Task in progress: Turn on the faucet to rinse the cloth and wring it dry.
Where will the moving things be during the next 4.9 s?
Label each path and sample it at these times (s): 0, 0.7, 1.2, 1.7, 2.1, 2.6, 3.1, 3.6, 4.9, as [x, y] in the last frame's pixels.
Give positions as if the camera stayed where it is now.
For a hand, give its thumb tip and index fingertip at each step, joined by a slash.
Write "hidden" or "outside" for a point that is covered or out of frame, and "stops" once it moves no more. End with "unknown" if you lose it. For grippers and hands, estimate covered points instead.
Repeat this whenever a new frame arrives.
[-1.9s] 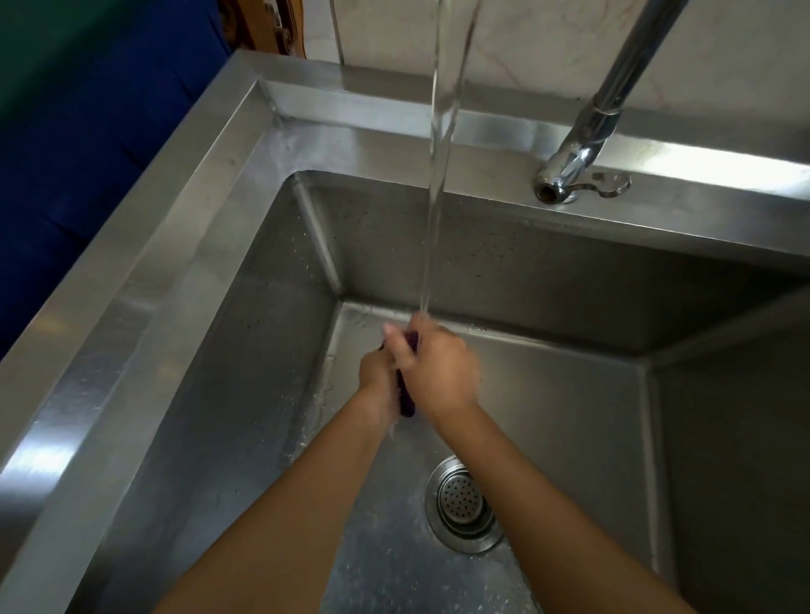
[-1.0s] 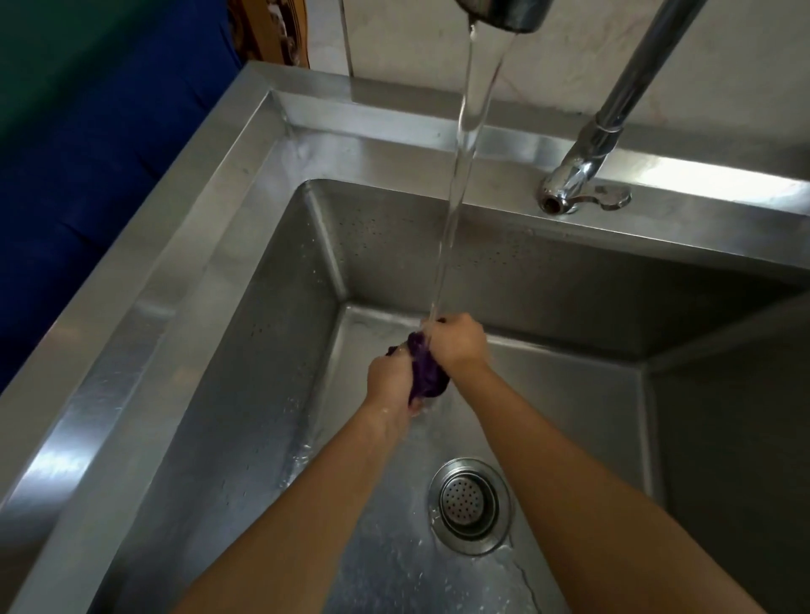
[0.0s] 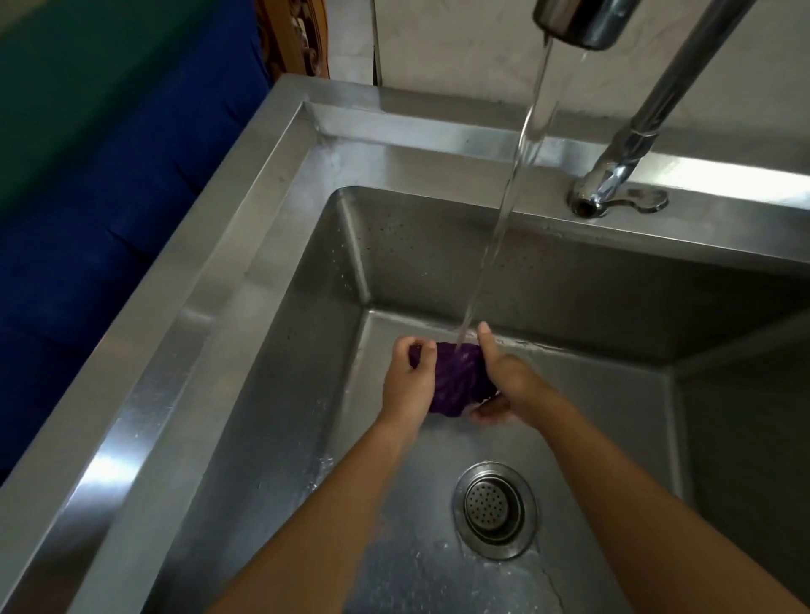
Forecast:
purple cloth: [454, 377] [438, 376] [440, 368] [465, 384] [433, 385] [450, 375] [458, 367] [466, 371] [472, 383]
metal faucet handle: [640, 200] [640, 200] [640, 200] [640, 200] [640, 200] [640, 200] [640, 200] [622, 210] [633, 223]
left hand: [430, 339]/[433, 340] [424, 343]/[439, 350] [420, 328]/[436, 340] [439, 348]/[465, 366] [432, 337]/[461, 350] [441, 330]/[471, 351] [471, 331]/[474, 334] [463, 324]/[488, 344] [462, 334]/[491, 353]
right hand: [472, 328]/[458, 381] [437, 339]/[442, 356] [448, 336]/[441, 338] [468, 327]/[464, 357] [427, 312]/[437, 331] [480, 314]/[450, 329] [611, 254]/[544, 282] [653, 188]/[599, 228] [471, 338]/[485, 340]

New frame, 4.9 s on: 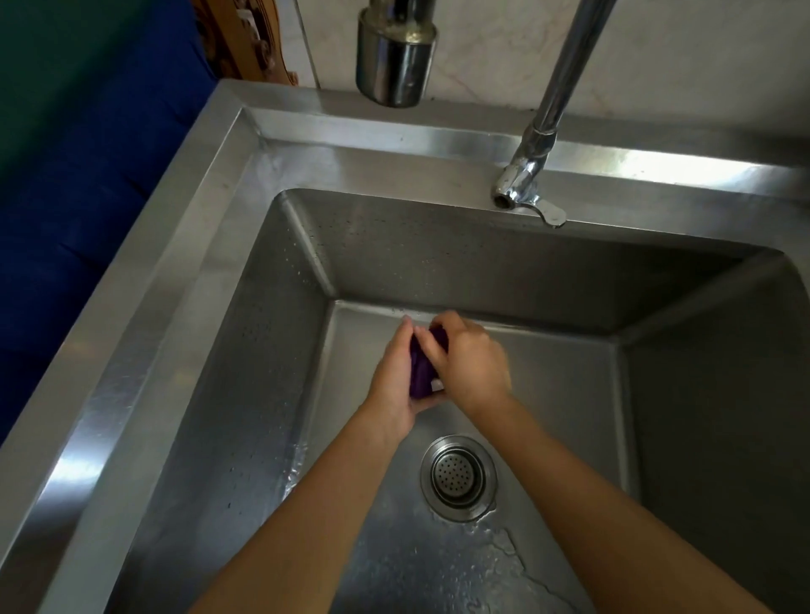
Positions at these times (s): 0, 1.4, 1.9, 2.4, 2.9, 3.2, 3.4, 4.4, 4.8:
purple cloth: [424, 365] [416, 375] [432, 381] [435, 401] [414, 392] [407, 373] [403, 378] [415, 389] [403, 392]
left hand: [412, 320]/[441, 335] [393, 341]/[406, 357] [412, 354]/[432, 377] [403, 356]/[419, 399] [383, 355]/[394, 378] [404, 340]/[412, 352] [392, 355]/[408, 373] [381, 326]/[396, 374] [405, 352]/[413, 375]
right hand: [419, 324]/[435, 324] [408, 358]/[422, 305] [405, 357]/[421, 351] [443, 358]/[437, 394] [419, 339]/[408, 366] [383, 398]/[391, 332] [377, 369]/[384, 335] [411, 349]/[404, 371] [391, 443]/[380, 369]

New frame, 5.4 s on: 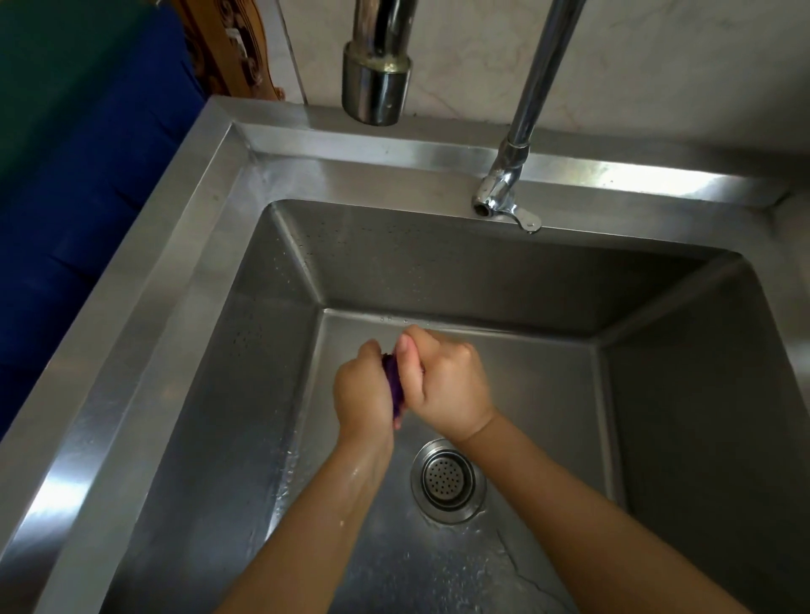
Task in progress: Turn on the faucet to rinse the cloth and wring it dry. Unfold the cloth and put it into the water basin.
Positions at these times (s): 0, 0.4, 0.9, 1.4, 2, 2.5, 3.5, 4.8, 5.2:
purple cloth: [392, 382] [405, 359] [427, 332] [447, 316] [477, 331] [688, 397] hidden hidden hidden
left hand: [376, 347]/[398, 381] [365, 322]/[399, 360] [378, 288]/[410, 337] [425, 255]/[418, 291] [453, 259]/[458, 330] [638, 360]/[650, 365] unknown
right hand: [405, 332]/[407, 357] [431, 316]/[411, 347] [465, 300]/[426, 320] [450, 265]/[430, 313] [521, 276]/[489, 308] [796, 374]/[758, 347] unknown

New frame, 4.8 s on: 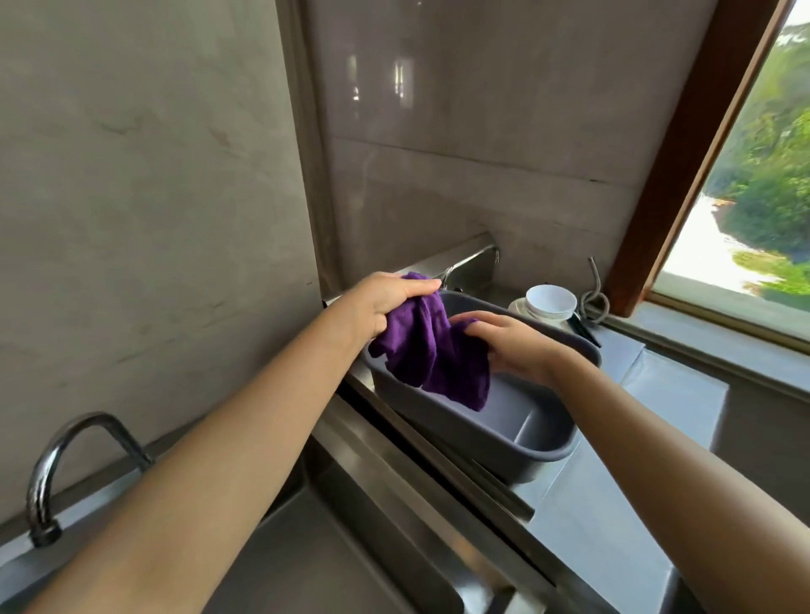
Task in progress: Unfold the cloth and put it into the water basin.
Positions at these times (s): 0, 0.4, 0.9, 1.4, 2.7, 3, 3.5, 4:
purple cloth: [430, 348] [442, 329] [448, 344] [483, 356] [503, 338] [501, 332] [503, 342] [491, 344]
left hand: [445, 291]/[434, 296] [449, 290]/[455, 285] [438, 323]/[456, 303] [461, 334]/[471, 326] [466, 310]/[483, 303] [434, 307]/[458, 301] [446, 297]/[450, 298] [411, 308]/[424, 305]
right hand: [460, 330]/[444, 332] [473, 286]/[446, 311] [472, 313]/[456, 330] [487, 321]/[482, 331] [523, 304]/[507, 301] [522, 291]/[518, 305] [519, 326]/[537, 337] [539, 343]/[557, 343]

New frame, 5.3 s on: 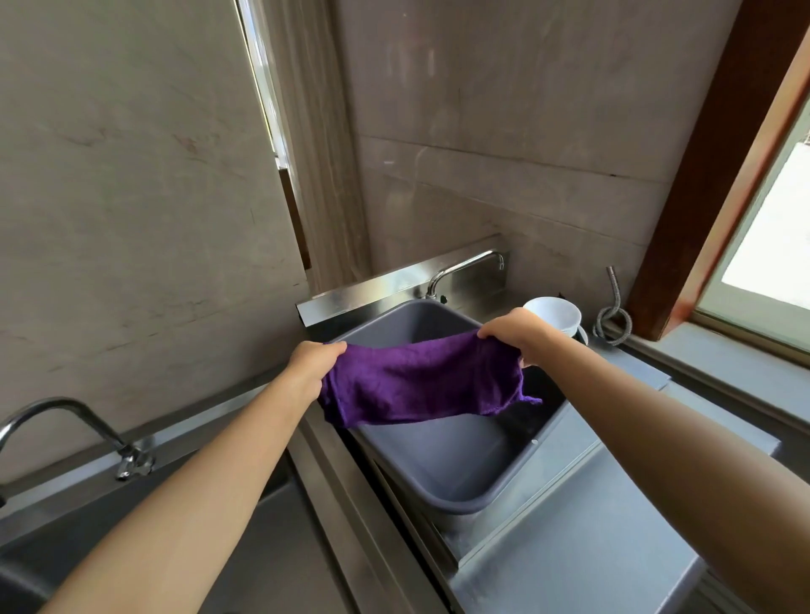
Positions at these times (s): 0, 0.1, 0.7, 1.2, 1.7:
purple cloth: [427, 381] [427, 382] [416, 383] [423, 364] [429, 351]
left hand: [348, 349]/[345, 355] [365, 339]/[366, 346] [401, 345]/[422, 340] [395, 331]/[402, 333] [405, 345]/[402, 336]
right hand: [480, 337]/[489, 341] [471, 336]/[474, 339] [444, 344]/[428, 340] [443, 314]/[451, 318] [454, 307]/[450, 307]

